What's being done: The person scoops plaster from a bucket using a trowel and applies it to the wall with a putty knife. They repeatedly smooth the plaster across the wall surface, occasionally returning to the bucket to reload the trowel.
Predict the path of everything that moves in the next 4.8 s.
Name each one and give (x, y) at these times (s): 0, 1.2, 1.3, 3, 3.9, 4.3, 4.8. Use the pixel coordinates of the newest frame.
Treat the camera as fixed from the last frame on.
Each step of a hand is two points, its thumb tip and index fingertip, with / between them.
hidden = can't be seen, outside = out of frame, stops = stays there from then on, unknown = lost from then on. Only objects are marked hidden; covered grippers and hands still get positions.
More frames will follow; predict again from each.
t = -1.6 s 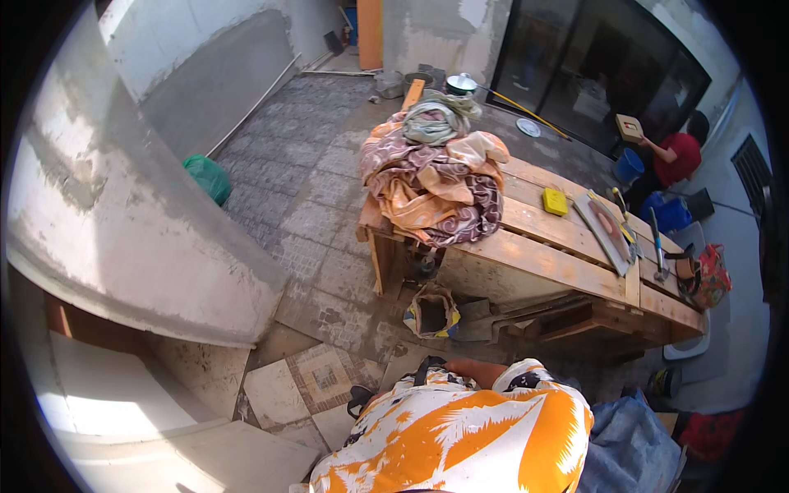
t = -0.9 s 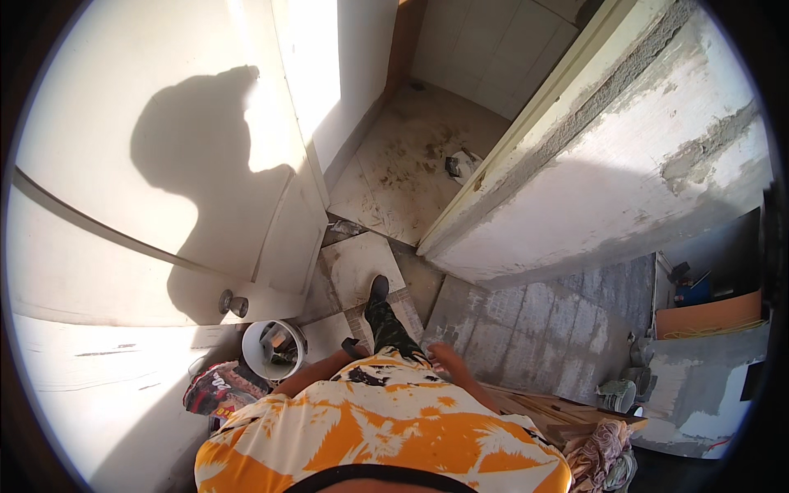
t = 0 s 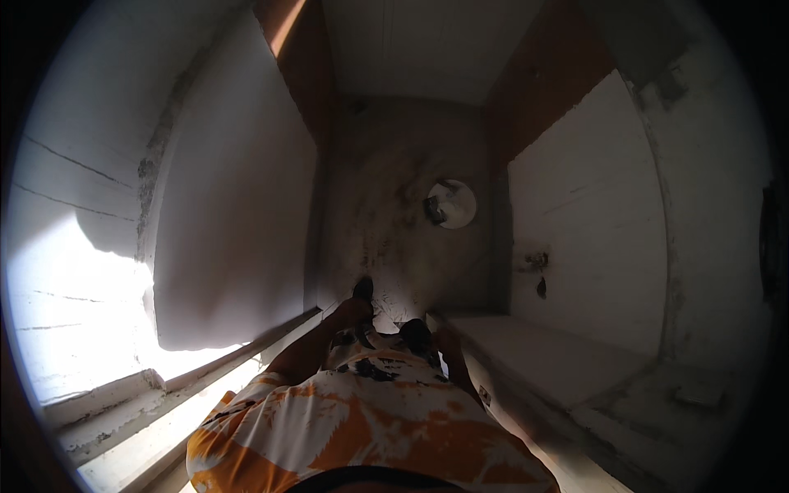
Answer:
putty knife with handle: hidden (431, 204) (431, 204) (431, 204) (438, 205) (442, 189) (443, 184)
wide flat metal scraper: hidden (527, 62) (527, 62) (403, 228) (404, 221) (407, 218) (416, 224)
left hand: (368, 313)/(367, 310) outside (528, 19)/(533, 6) (415, 196)/(414, 196) (432, 202)/(434, 198) (439, 182)/(440, 182) (439, 176)/(439, 176)
right hand: (427, 340)/(431, 335) (611, 39)/(623, 37) (597, 27)/(606, 25) (411, 232)/(406, 247) (412, 229)/(413, 231) (418, 219)/(419, 224) (431, 213)/(431, 215)

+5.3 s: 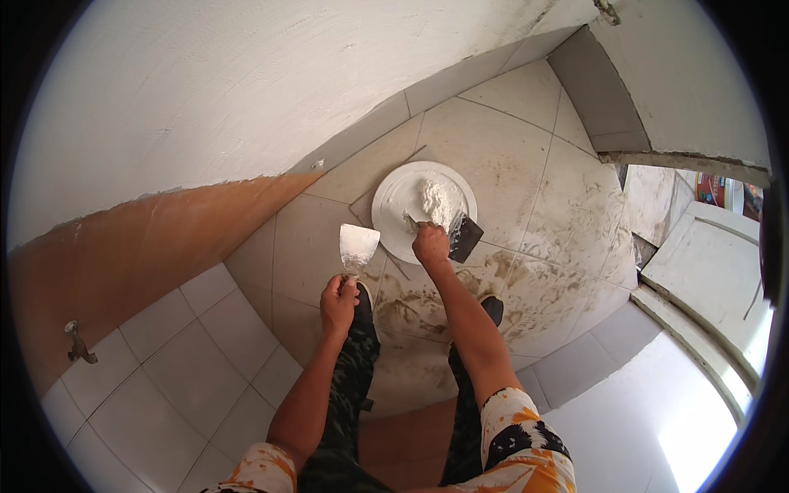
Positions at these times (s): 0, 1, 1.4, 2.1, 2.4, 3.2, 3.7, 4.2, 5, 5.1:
putty knife with handle: (356, 254) (308, 477) hidden hidden hidden (82, 381) (80, 339) (90, 323) (171, 318) (170, 312)
wide flat metal scraper: (420, 226) (545, 435) hidden hidden hidden hidden hidden hidden hidden hidden

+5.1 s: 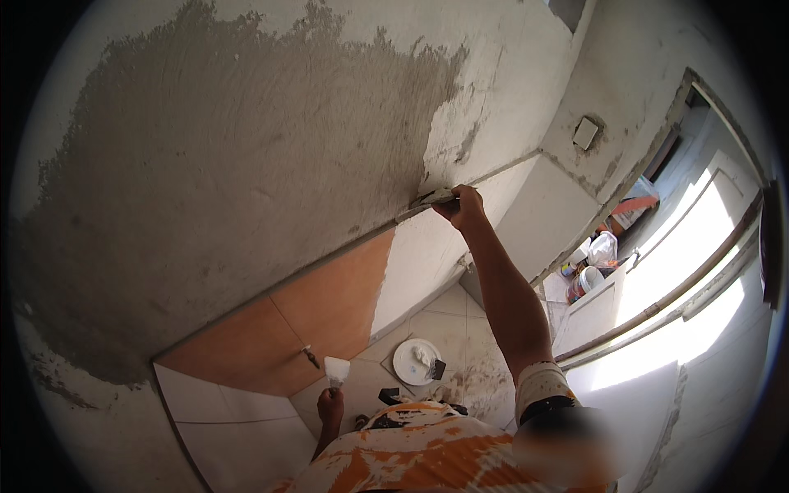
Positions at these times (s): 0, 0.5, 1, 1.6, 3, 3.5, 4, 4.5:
putty knife with handle: (335, 373) (332, 383) (331, 383) (331, 390) (354, 361) (339, 368) (380, 301) (402, 290)
wide flat metal scraper: (439, 198) (440, 193) (499, 72) (459, 188) (503, 20) (467, 85) (529, 155) (467, 247)
left hand: (340, 392)/(336, 395) (336, 399)/(333, 401) (337, 397)/(332, 399) (338, 406)/(334, 411) (357, 378)/(353, 381) (343, 385)/(341, 387) (372, 321)/(380, 335) (389, 317)/(388, 332)
right hand: (452, 187)/(446, 186) (456, 177)/(450, 178) (510, 66)/(503, 68) (457, 193)/(454, 176) (518, 10)/(509, 12) (487, 66)/(480, 67) (575, 163)/(552, 129) (487, 257)/(466, 246)

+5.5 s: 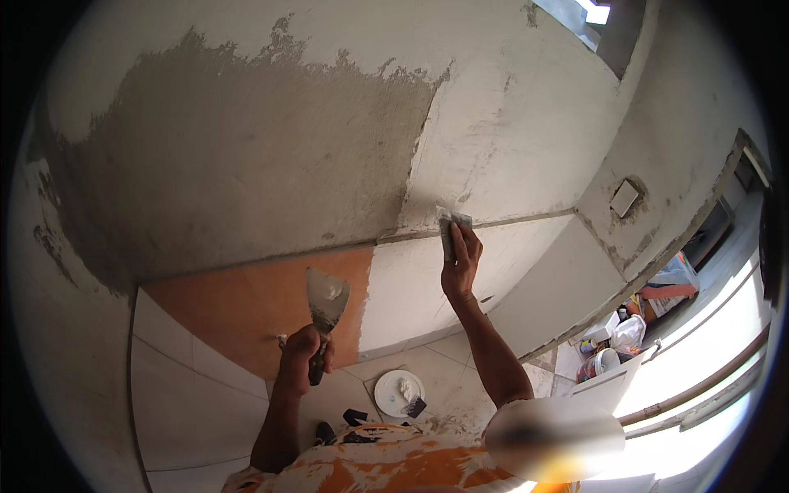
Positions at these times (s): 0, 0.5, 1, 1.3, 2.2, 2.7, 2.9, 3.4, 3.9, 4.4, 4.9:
putty knife with handle: (324, 311) (361, 294) (327, 321) (326, 336) (328, 346) (326, 318) (325, 294) (317, 317) (289, 328) (295, 360) (299, 358)
wide flat metal scraper: (454, 232) (404, 301) (446, 246) (447, 206) (493, 106) (491, 125) (336, 332) (419, 280) (432, 250) (405, 237) (446, 97)
left hand: (312, 334)/(322, 345) (354, 317)/(352, 300) (317, 339)/(319, 322) (314, 354)/(315, 336) (316, 366)/(318, 353) (307, 332)/(316, 335) (302, 306)/(310, 314) (307, 345)/(312, 342) (278, 355)/(280, 333) (284, 379)/(285, 364) (289, 376)/(290, 361)
right hand: (449, 246)/(456, 224) (426, 295)/(414, 293) (455, 239)/(450, 235) (464, 190)/(456, 191) (507, 84)/(499, 92) (526, 127)/(512, 96) (362, 343)/(333, 321) (429, 299)/(414, 283) (449, 255)/(439, 245) (419, 228)/(415, 226) (464, 71)/(467, 74)

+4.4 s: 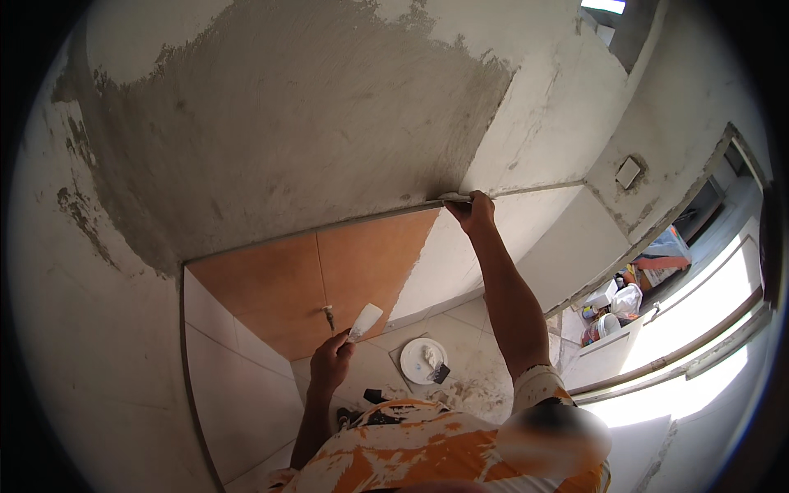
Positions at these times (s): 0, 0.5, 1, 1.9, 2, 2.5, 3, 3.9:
putty knife with handle: (361, 325) (364, 323) (350, 328) (370, 319) (364, 295) (379, 263) (380, 279) (357, 312)
wide flat metal scraper: (456, 200) (502, 80) (495, 191) (563, 37) (539, 102) (424, 258) (461, 247) (506, 81)
left hand: (352, 346)/(349, 331) (356, 343)/(353, 328) (342, 351)/(341, 338) (356, 332)/(359, 338) (348, 308)/(352, 322) (360, 268)/(360, 292) (357, 299)/(363, 280) (347, 333)/(346, 314)
right hand: (471, 191)/(464, 190) (521, 61)/(519, 63) (511, 183)/(505, 181) (586, 40)/(575, 35) (575, 106)/(558, 83) (435, 287)/(424, 262) (480, 249)/(464, 243) (518, 59)/(516, 68)

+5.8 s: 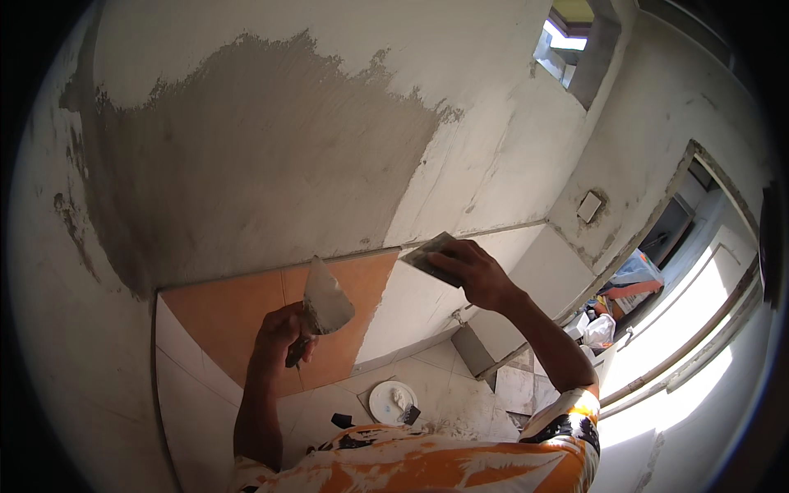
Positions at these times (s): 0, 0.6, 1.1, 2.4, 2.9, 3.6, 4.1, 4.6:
putty knife with handle: (319, 308) (329, 369) (415, 307) (329, 359) (323, 359) (329, 359) (322, 358) (329, 359)
wide flat metal scraper: (434, 259) (478, 217) (439, 305) (434, 245) (431, 239) (486, 75) (442, 238) (488, 121)
left hand: (304, 315)/(326, 312) (317, 383)/(327, 376) (390, 324)/(399, 307) (321, 379)/(319, 363) (314, 379)/(312, 365) (319, 381)/(319, 370) (312, 381)/(314, 371) (325, 379)/(328, 375)
right hand: (468, 266)/(441, 245) (488, 227)/(483, 210) (453, 297)/(440, 291) (445, 237)/(440, 235) (446, 229)/(438, 230) (496, 50)/(498, 54) (463, 230)/(457, 231) (505, 103)/(501, 109)

